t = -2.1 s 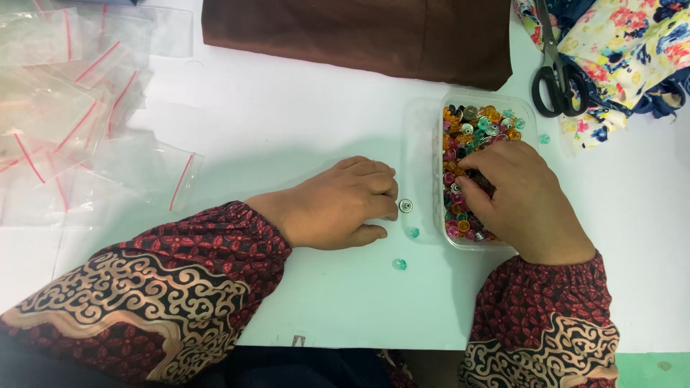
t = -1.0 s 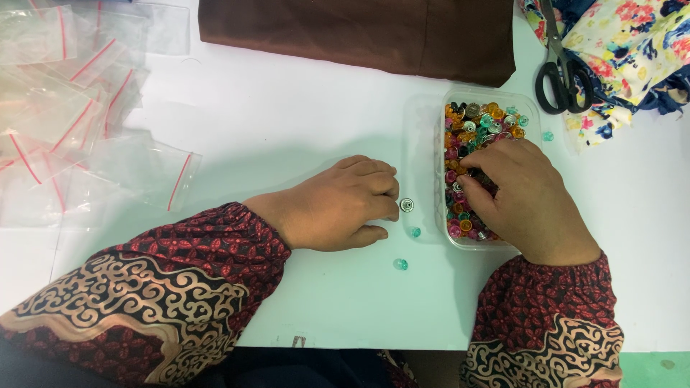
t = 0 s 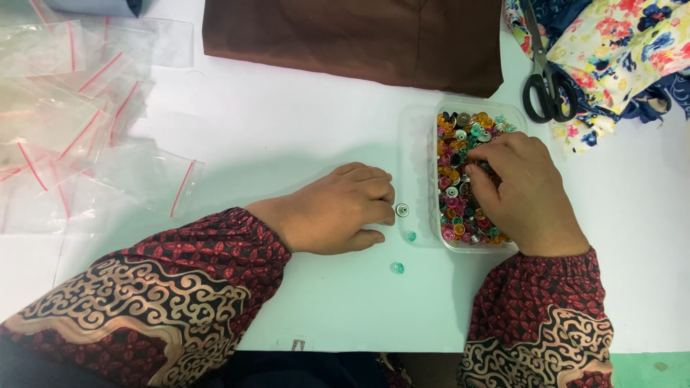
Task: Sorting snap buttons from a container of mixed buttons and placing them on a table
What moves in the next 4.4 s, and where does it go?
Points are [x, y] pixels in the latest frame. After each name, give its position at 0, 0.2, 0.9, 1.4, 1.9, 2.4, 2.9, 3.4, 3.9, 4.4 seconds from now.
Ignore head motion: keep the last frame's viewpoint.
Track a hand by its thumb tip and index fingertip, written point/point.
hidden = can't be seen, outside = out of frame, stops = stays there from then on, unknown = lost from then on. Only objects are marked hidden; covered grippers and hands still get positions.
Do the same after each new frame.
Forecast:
right hand: [473, 169]/[468, 158] [467, 174]/[463, 166] [466, 169]/[466, 159] [462, 175]/[462, 161] [478, 166]/[472, 151] [491, 155]/[485, 144] [473, 167]/[470, 157] [464, 174]/[461, 160] stops

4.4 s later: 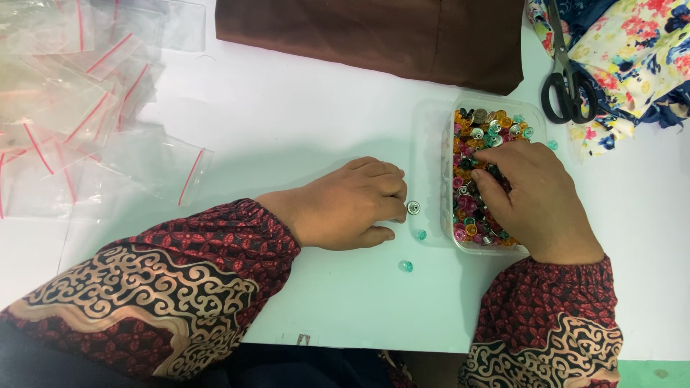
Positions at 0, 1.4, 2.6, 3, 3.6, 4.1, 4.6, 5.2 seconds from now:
right hand: [480, 173]/[477, 156] [477, 174]/[476, 157] [478, 176]/[475, 158] [475, 175]/[474, 157] [491, 171]/[483, 158] [487, 173]/[477, 160] [470, 188]/[472, 173] [487, 174]/[484, 176]

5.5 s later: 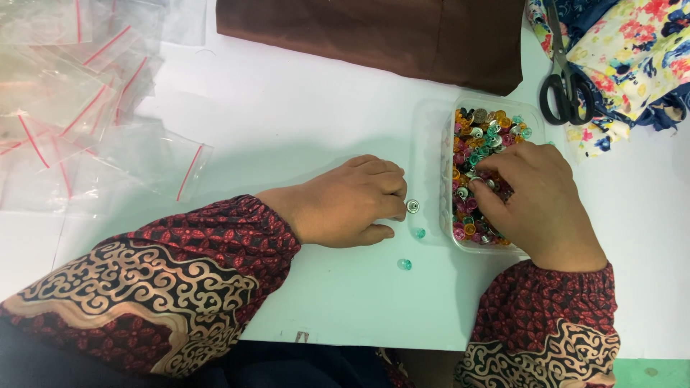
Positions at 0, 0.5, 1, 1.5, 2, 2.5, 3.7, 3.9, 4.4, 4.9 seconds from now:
right hand: [476, 182]/[478, 170] [476, 178]/[477, 166] [477, 178]/[475, 164] [473, 179]/[474, 165] [472, 182]/[472, 163] [473, 182]/[471, 164] [509, 169]/[488, 160] [512, 172]/[489, 159] [481, 197]/[473, 179] [480, 191]/[473, 178]

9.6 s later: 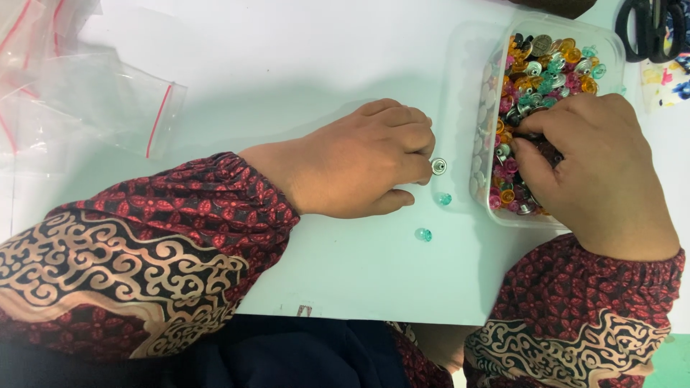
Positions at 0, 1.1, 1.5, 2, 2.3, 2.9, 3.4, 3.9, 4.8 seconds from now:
right hand: [519, 141]/[522, 136] [538, 137]/[524, 127] [547, 132]/[528, 117] [549, 130]/[533, 115] [551, 126]/[536, 108] [531, 140]/[527, 120] [525, 140]/[518, 122] stops

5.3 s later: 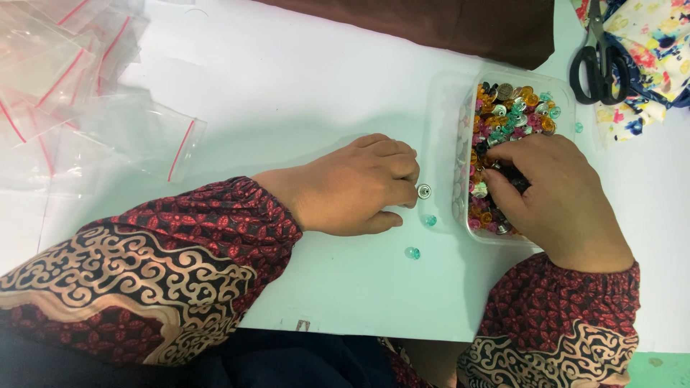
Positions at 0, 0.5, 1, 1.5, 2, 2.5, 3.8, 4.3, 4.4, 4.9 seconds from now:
left hand: [396, 224]/[407, 207] [395, 218]/[407, 206] [395, 220]/[408, 205] [395, 220]/[406, 206] [396, 220]/[406, 206] [395, 220]/[406, 206] [402, 227]/[422, 198] [414, 206]/[410, 200] [411, 201]/[412, 201] [418, 200]/[397, 205]
right hand: [491, 174]/[489, 158] [501, 166]/[495, 161] [499, 166]/[492, 161] [495, 165]/[489, 160] [487, 171]/[480, 163] [487, 171]/[477, 162] [445, 202]/[441, 195] [426, 201]/[419, 196] [425, 200]/[421, 195] [425, 199]/[417, 187]

